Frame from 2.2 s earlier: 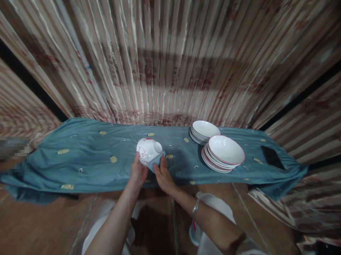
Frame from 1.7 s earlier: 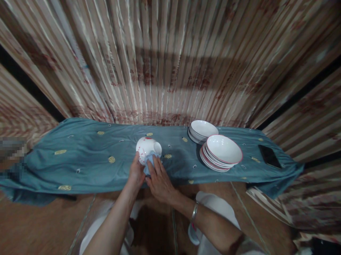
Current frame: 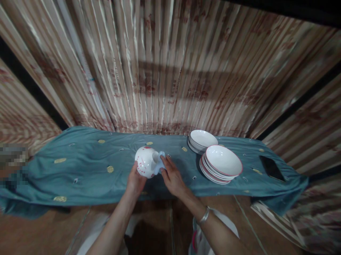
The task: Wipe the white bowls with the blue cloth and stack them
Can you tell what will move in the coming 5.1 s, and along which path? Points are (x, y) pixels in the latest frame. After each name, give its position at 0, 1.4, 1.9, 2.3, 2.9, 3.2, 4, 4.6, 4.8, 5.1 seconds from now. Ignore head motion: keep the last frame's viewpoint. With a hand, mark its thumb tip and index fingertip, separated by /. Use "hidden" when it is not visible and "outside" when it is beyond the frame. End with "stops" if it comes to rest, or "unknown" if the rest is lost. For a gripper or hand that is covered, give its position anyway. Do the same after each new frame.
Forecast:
white bowl with red pattern: (146, 161) (162, 160) (162, 164) (159, 161) (158, 157) (162, 158) (162, 160) (165, 161) stops
light blue cloth: (158, 164) (155, 163) (168, 153) (173, 157) (160, 173) (160, 173) (169, 175) (174, 179) (176, 179) (180, 170)
left hand: (138, 160)/(143, 154) (154, 166)/(156, 165) (155, 164)/(157, 166) (150, 160)/(155, 160) (151, 159)/(154, 161) (157, 162)/(155, 170) (167, 172)/(170, 174) (160, 168)/(156, 158) (155, 166)/(153, 161) (156, 168)/(153, 163)
right hand: (161, 170)/(160, 156) (155, 172)/(151, 159) (170, 152)/(166, 146) (171, 152)/(167, 152) (160, 165)/(154, 164) (162, 165)/(155, 166) (171, 163)/(164, 166) (171, 167)/(170, 173) (173, 169)/(172, 175) (177, 168)/(178, 175)

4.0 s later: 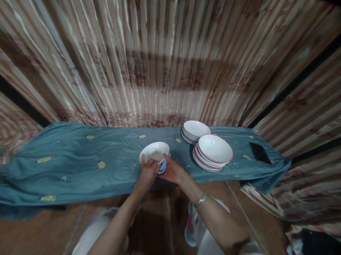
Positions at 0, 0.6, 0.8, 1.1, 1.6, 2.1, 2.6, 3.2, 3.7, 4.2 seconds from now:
white bowl with red pattern: (155, 153) (157, 153) (157, 154) (157, 155) (173, 142) (222, 138) (215, 145) (215, 147) stops
light blue cloth: (163, 166) (167, 170) (169, 170) (173, 161) (194, 147) (247, 149) (235, 152) (234, 153) (258, 152) (170, 164)
left hand: (160, 164)/(163, 166) (153, 161)/(148, 151) (147, 159)/(145, 154) (149, 161)/(146, 156) (161, 156)/(155, 148) (212, 145)/(206, 136) (206, 150)/(202, 143) (210, 152)/(203, 142) (212, 150)/(206, 141) (171, 160)/(169, 156)
right hand: (164, 155)/(157, 158) (164, 159)/(163, 164) (166, 161)/(166, 167) (170, 160)/(172, 166) (191, 150)/(189, 153) (249, 146)/(246, 151) (237, 150)/(237, 158) (237, 151)/(238, 160) (266, 148)/(261, 142) (184, 167)/(175, 158)

